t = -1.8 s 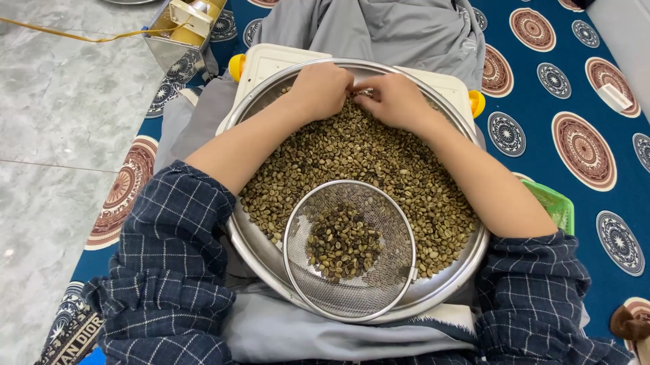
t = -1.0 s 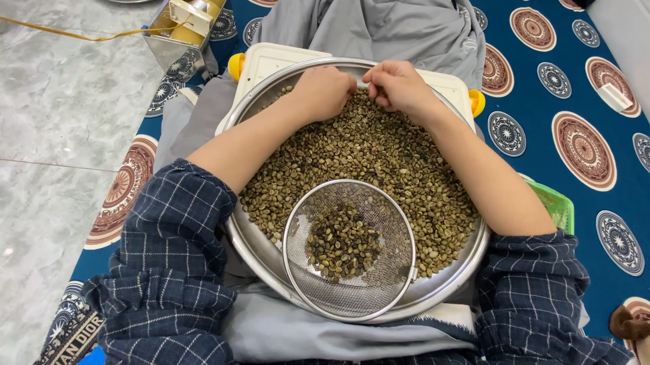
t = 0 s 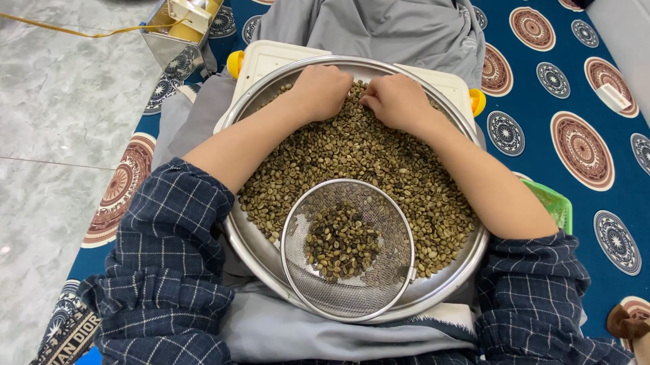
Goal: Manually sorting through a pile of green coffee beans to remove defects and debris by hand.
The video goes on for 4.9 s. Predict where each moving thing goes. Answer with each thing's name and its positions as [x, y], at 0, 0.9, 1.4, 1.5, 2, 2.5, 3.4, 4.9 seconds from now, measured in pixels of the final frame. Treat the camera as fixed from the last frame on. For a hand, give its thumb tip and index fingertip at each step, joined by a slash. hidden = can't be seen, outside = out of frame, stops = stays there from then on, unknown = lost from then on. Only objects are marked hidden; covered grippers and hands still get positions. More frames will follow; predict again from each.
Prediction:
left hand: [337, 93]/[334, 90] [334, 95]/[333, 94] [335, 96]/[332, 95] [337, 94]/[332, 94] [347, 63]/[348, 72] [341, 72]/[342, 88] [339, 100]/[335, 98] [337, 70]/[337, 78]

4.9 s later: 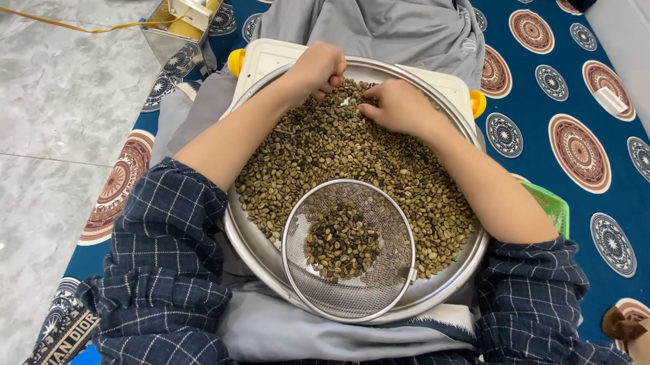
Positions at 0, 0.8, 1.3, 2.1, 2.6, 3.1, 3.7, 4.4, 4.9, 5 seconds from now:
left hand: [337, 68]/[337, 77] [336, 97]/[332, 97] [335, 97]/[332, 93] [331, 97]/[330, 94] [348, 102]/[342, 99] [335, 99]/[334, 98] [352, 64]/[343, 82] [343, 98]/[339, 97] [346, 101]/[340, 99] [349, 96]/[344, 93]
right hand: [365, 110]/[366, 98] [366, 95]/[366, 100] [393, 75]/[385, 74] [365, 102]/[370, 99] [395, 64]/[385, 70] [364, 100]/[372, 100] [372, 71]/[385, 93] [361, 103]/[364, 95] [373, 81]/[370, 89] [378, 76]/[380, 84]

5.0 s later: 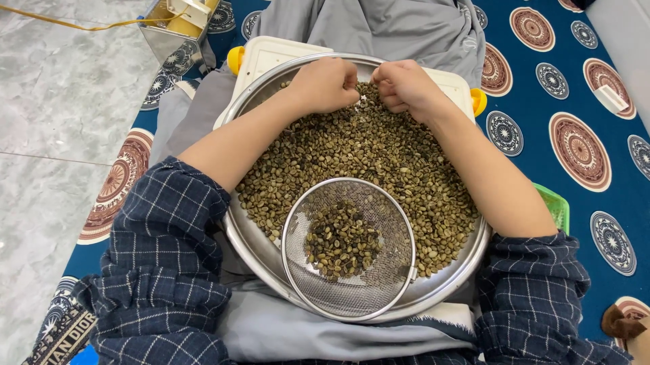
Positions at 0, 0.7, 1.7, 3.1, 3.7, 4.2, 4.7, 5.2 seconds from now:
left hand: [349, 95]/[343, 92] [336, 71]/[338, 79] [335, 100]/[338, 96] [333, 95]/[329, 92] [337, 102]/[330, 93] [350, 89]/[341, 94] [346, 96]/[340, 98] [334, 99]/[332, 100]
right hand: [378, 75]/[380, 82] [389, 65]/[385, 69] [359, 100]/[360, 95] [364, 105]/[363, 101] [380, 71]/[394, 78] [365, 110]/[366, 103] [366, 103]/[372, 104] [374, 115]/[375, 111]

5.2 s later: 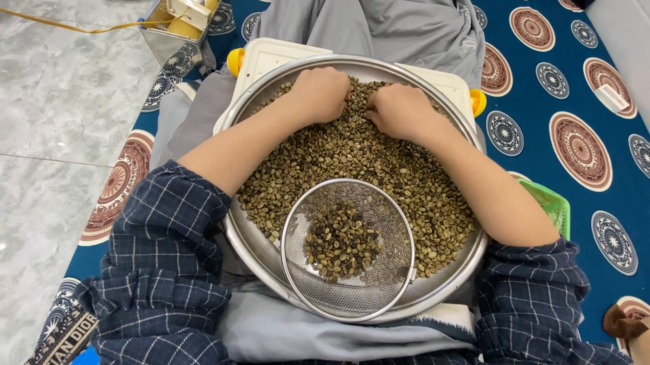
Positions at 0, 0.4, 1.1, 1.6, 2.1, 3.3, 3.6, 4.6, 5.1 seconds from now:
left hand: [334, 100]/[332, 100] [342, 94]/[332, 101] [336, 90]/[336, 90] [345, 93]/[346, 93] [344, 98]/[347, 99] [346, 93]/[354, 95] [340, 99]/[340, 97] [344, 96]/[340, 96] [355, 76]/[350, 73]
right hand: [374, 115]/[375, 111] [369, 102]/[378, 103] [377, 106]/[373, 104] [365, 95]/[373, 93] [381, 72]/[377, 86] [387, 72]/[391, 80] [397, 76]/[388, 73] [372, 101]/[375, 102] [371, 104]/[376, 106]

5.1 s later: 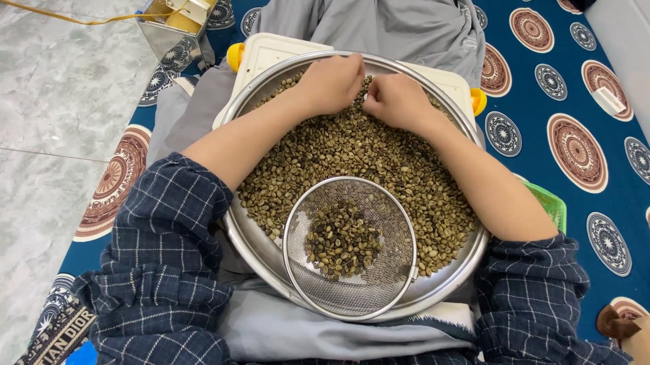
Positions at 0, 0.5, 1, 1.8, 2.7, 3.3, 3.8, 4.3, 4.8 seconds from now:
left hand: [358, 74]/[353, 71] [360, 59]/[354, 79] [355, 97]/[351, 98] [346, 97]/[342, 99] [353, 62]/[346, 81] [346, 92]/[351, 94] [350, 101]/[351, 103] [354, 57]/[362, 64] [361, 54]/[346, 77]
right hand: [373, 104]/[377, 105] [407, 65]/[400, 62] [369, 103]/[369, 100] [381, 63]/[384, 80] [368, 102]/[364, 96] [387, 69]/[395, 78] [371, 99]/[364, 95] [372, 91]/[367, 92] [379, 82]/[374, 84]

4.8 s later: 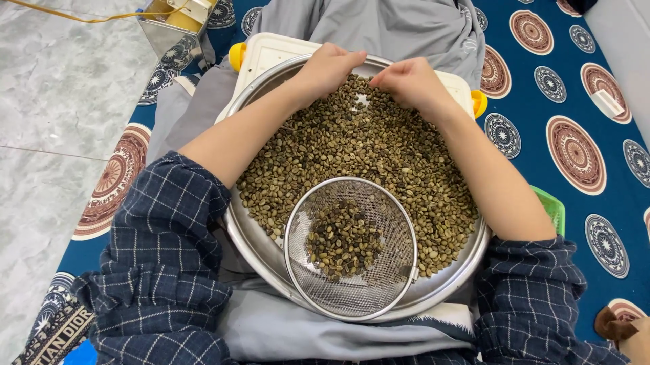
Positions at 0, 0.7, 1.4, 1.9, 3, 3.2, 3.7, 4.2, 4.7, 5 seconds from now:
left hand: [362, 55]/[346, 78] [364, 67]/[344, 89] [350, 93]/[344, 92] [355, 94]/[353, 95] [353, 95]/[350, 94] [353, 94]/[350, 93] [349, 90]/[344, 93] [347, 93]/[343, 93] [346, 95]/[341, 94] [352, 95]/[345, 95]
right hand: [380, 83]/[374, 85] [375, 100]/[377, 100] [403, 58]/[403, 62] [380, 85]/[376, 89] [368, 100]/[369, 95] [369, 98]/[369, 95] [399, 65]/[399, 72] [391, 66]/[393, 78] [386, 71]/[379, 77] [369, 97]/[362, 89]

